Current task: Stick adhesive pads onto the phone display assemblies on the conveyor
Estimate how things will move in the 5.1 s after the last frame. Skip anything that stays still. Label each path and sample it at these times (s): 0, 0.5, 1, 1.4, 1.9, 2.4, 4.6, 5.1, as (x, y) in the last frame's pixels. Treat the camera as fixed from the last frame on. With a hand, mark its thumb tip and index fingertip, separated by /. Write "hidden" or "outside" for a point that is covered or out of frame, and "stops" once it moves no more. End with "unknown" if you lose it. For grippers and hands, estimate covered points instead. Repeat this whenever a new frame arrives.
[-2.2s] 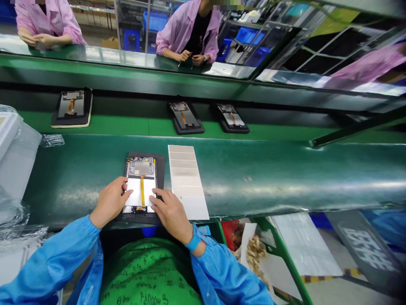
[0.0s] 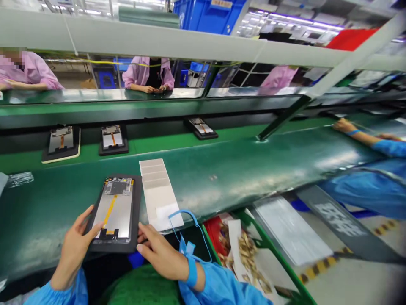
flat white battery with black edge: hidden hidden hidden hidden hidden hidden outside (116, 222)
small gray adhesive pad: hidden hidden (152, 216) (128, 204) (111, 196) (112, 194) (117, 194) (117, 194)
left hand: (103, 217)/(94, 204) (134, 231)/(146, 221) (147, 231)/(153, 222) (124, 233)/(132, 223) (99, 219)/(111, 206) (102, 215)/(114, 203) outside (103, 229)/(111, 212)
right hand: (142, 247)/(135, 232) (166, 218)/(161, 210) (157, 212)/(154, 214) (129, 198)/(131, 198) (113, 195)/(116, 190) (113, 196)/(115, 194) (115, 193)/(114, 188) (126, 227)/(130, 222)

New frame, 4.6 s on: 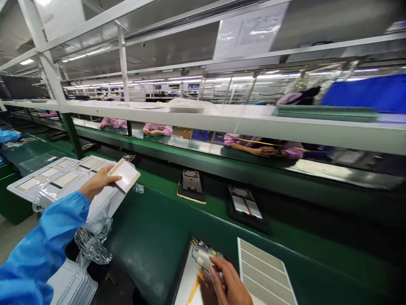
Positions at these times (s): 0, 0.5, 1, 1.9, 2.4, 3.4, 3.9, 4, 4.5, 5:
flat white battery with black edge: (125, 175) outside outside outside outside outside outside outside (152, 288) (173, 295)
left hand: (126, 178)/(123, 173) outside/(211, 295) outside/(214, 295) outside outside outside outside outside (150, 273)/(149, 258) (171, 278)/(169, 262)
right hand: (212, 267)/(207, 258) outside outside outside outside outside outside outside (192, 303)/(198, 280) (204, 287)/(200, 285)

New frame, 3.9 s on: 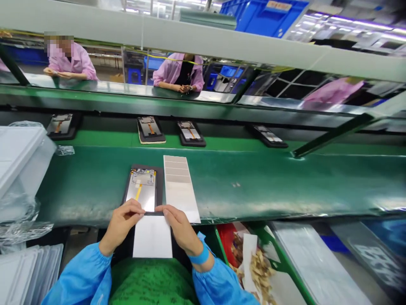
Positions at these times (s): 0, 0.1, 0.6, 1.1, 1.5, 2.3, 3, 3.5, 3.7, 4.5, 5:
flat white battery with black edge: (152, 236) (147, 233) (102, 213) (120, 206) (137, 197) (139, 196) (140, 197) (140, 197) (140, 197) (140, 199) (142, 201)
left hand: (144, 213)/(144, 216) (138, 215)/(138, 216) (97, 207)/(98, 198) (117, 199)/(117, 191) (134, 192)/(132, 184) (135, 193)/(132, 184) (135, 193)/(133, 184) (135, 193)/(134, 184) (134, 193)/(133, 184) (132, 194)/(131, 187) (133, 195)/(129, 186)
right hand: (163, 209)/(155, 210) (158, 207)/(150, 208) (133, 203)/(137, 189) (142, 190)/(139, 190) (159, 193)/(157, 187) (150, 213)/(148, 194) (151, 212)/(147, 196) (151, 212)/(145, 202) (151, 213)/(146, 203) (150, 212)/(147, 207) (160, 220)/(152, 205)

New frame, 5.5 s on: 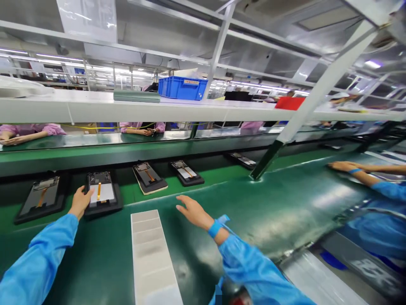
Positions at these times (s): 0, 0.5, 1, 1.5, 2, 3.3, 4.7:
phone display assembly on black foam: (103, 193) (110, 186) stops
phone display assembly on white-edged black foam: (149, 177) (152, 177) (107, 267) outside stops
flat white battery with black edge: (102, 192) (109, 187) stops
small gray adhesive pad: hidden hidden hidden hidden (144, 294) (133, 302) (77, 266)
left hand: (93, 190)/(86, 187) (149, 176)/(143, 175) (84, 287)/(77, 262) outside/(103, 296) outside/(143, 284) outside/(141, 280) outside/(80, 284)
right hand: (178, 207)/(175, 198) (163, 179)/(163, 179) outside/(120, 291) outside outside (138, 298)/(138, 301) (87, 267)/(86, 260)

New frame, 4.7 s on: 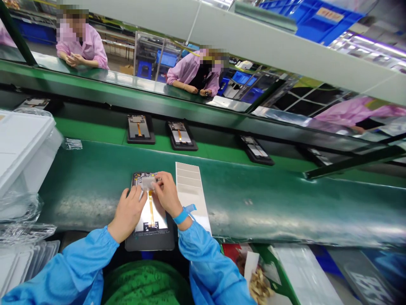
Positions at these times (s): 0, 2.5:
white plastic tray: (19, 146) outside
left hand: (140, 201)/(148, 193) outside
right hand: (155, 185)/(154, 181) (28, 108)/(37, 114)

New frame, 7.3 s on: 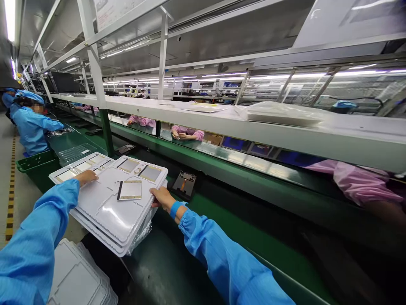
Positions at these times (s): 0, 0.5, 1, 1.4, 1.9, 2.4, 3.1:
flat white battery with black edge: (130, 191) (131, 190) outside hidden outside outside outside
left hand: (103, 176)/(99, 176) (122, 208)/(136, 195) outside unknown
right hand: (149, 191)/(150, 192) (212, 285)/(210, 283) unknown

